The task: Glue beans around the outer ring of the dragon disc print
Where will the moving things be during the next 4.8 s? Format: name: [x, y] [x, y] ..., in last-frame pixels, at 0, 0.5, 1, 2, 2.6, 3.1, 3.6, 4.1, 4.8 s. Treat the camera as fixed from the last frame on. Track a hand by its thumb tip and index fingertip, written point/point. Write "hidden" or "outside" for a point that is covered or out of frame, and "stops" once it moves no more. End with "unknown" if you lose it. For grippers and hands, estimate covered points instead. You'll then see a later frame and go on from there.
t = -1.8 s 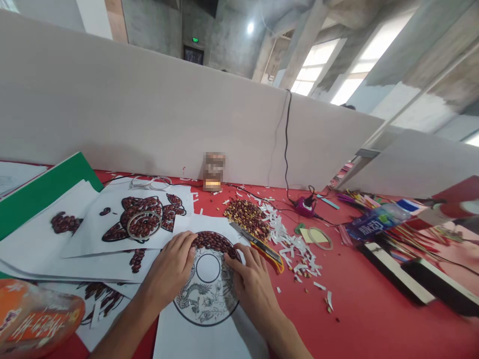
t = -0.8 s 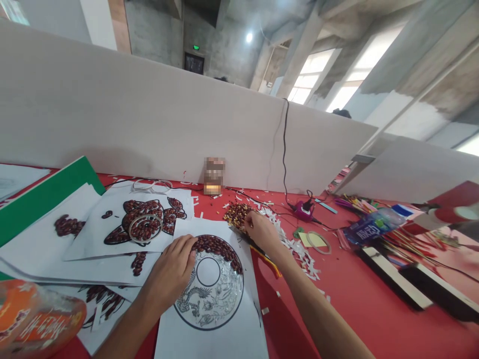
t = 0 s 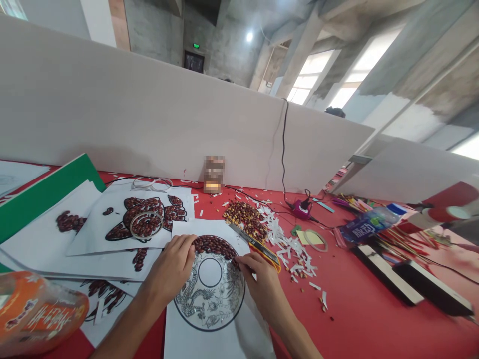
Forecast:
right hand: [242, 261]/[232, 263] [234, 260]/[229, 268] [235, 258]/[230, 266] [247, 262]/[231, 251] [244, 214]/[241, 218] [231, 248]/[227, 249] [229, 255]/[222, 254] [231, 266]/[220, 253] [241, 240]/[229, 233]

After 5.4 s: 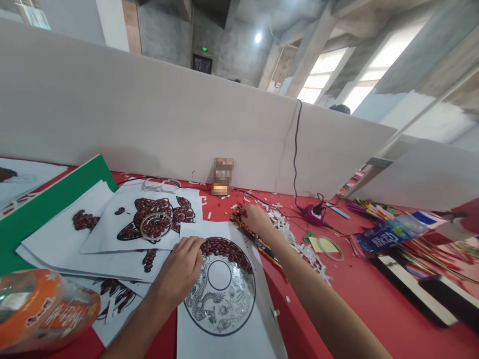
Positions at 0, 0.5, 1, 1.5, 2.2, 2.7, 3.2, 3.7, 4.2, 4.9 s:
dark red bean: hidden [216, 242] [199, 259] [198, 260] hidden hidden hidden hidden hidden hidden
left hand: [199, 250]/[208, 241] [183, 241]/[194, 232] [184, 240]/[194, 231] stops
right hand: [246, 217]/[242, 218] [223, 241]/[215, 242] [203, 260]/[198, 262] [202, 262]/[198, 262] [204, 254]/[200, 256] [202, 256]/[199, 259] [203, 268]/[197, 264] [210, 261]/[192, 255] [214, 261]/[192, 251] [239, 211]/[238, 212]

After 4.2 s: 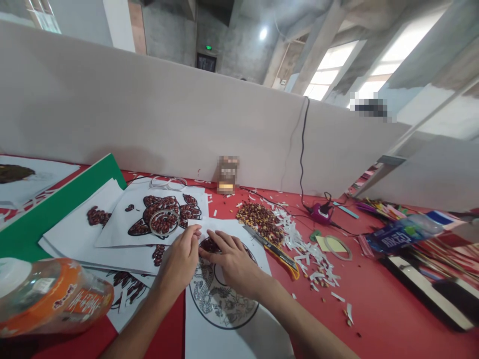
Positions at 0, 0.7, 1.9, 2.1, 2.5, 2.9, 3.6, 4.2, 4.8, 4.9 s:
right hand: [220, 259]/[199, 248] [244, 210]/[244, 211] [214, 250]/[210, 252] [213, 251]/[210, 253] [222, 255]/[209, 252] [222, 256]/[208, 251] [220, 258]/[208, 252] [250, 210]/[247, 211] [220, 248]/[218, 248] [214, 255]/[213, 256]

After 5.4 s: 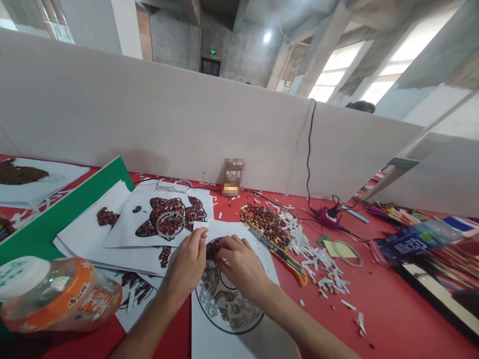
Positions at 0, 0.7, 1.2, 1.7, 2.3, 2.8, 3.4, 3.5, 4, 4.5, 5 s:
dark red bean: hidden hidden hidden [250, 217] [222, 256] [221, 257] [221, 256] hidden hidden hidden hidden
right hand: [219, 259]/[218, 262] [225, 266]/[215, 257] [262, 212]/[259, 213] [253, 218]/[249, 219] [227, 252]/[223, 258] [225, 256]/[222, 259] [224, 255]/[224, 259] [227, 259]/[223, 260] [230, 268]/[218, 256] [233, 267]/[220, 255] [260, 219]/[257, 219]

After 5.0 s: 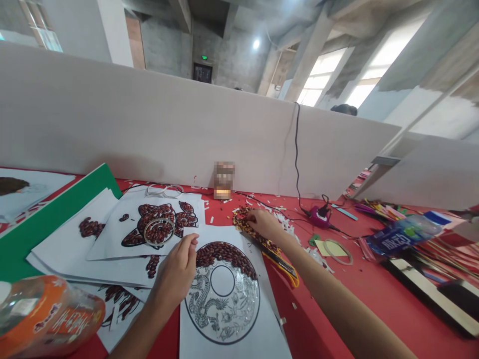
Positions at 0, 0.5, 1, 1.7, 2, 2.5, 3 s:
dark red bean: hidden hidden [228, 234] [216, 263] [214, 264] hidden hidden
right hand: [251, 221]/[248, 221] [246, 219]/[244, 218] [234, 237]/[228, 237] [221, 260]/[218, 266] [221, 267]/[214, 267] [223, 272]/[216, 266] [231, 267]/[212, 258]

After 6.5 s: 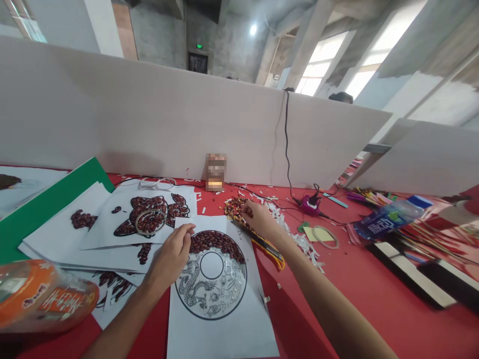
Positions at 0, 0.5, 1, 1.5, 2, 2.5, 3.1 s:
dark red bean: [243, 210] [216, 244] [212, 249] [213, 248] hidden hidden hidden
right hand: [246, 214]/[242, 214] [220, 243]/[216, 246] [215, 248]/[212, 249] [215, 248]/[212, 251] [222, 255]/[209, 249] [230, 253]/[211, 245] [252, 218]/[250, 221]

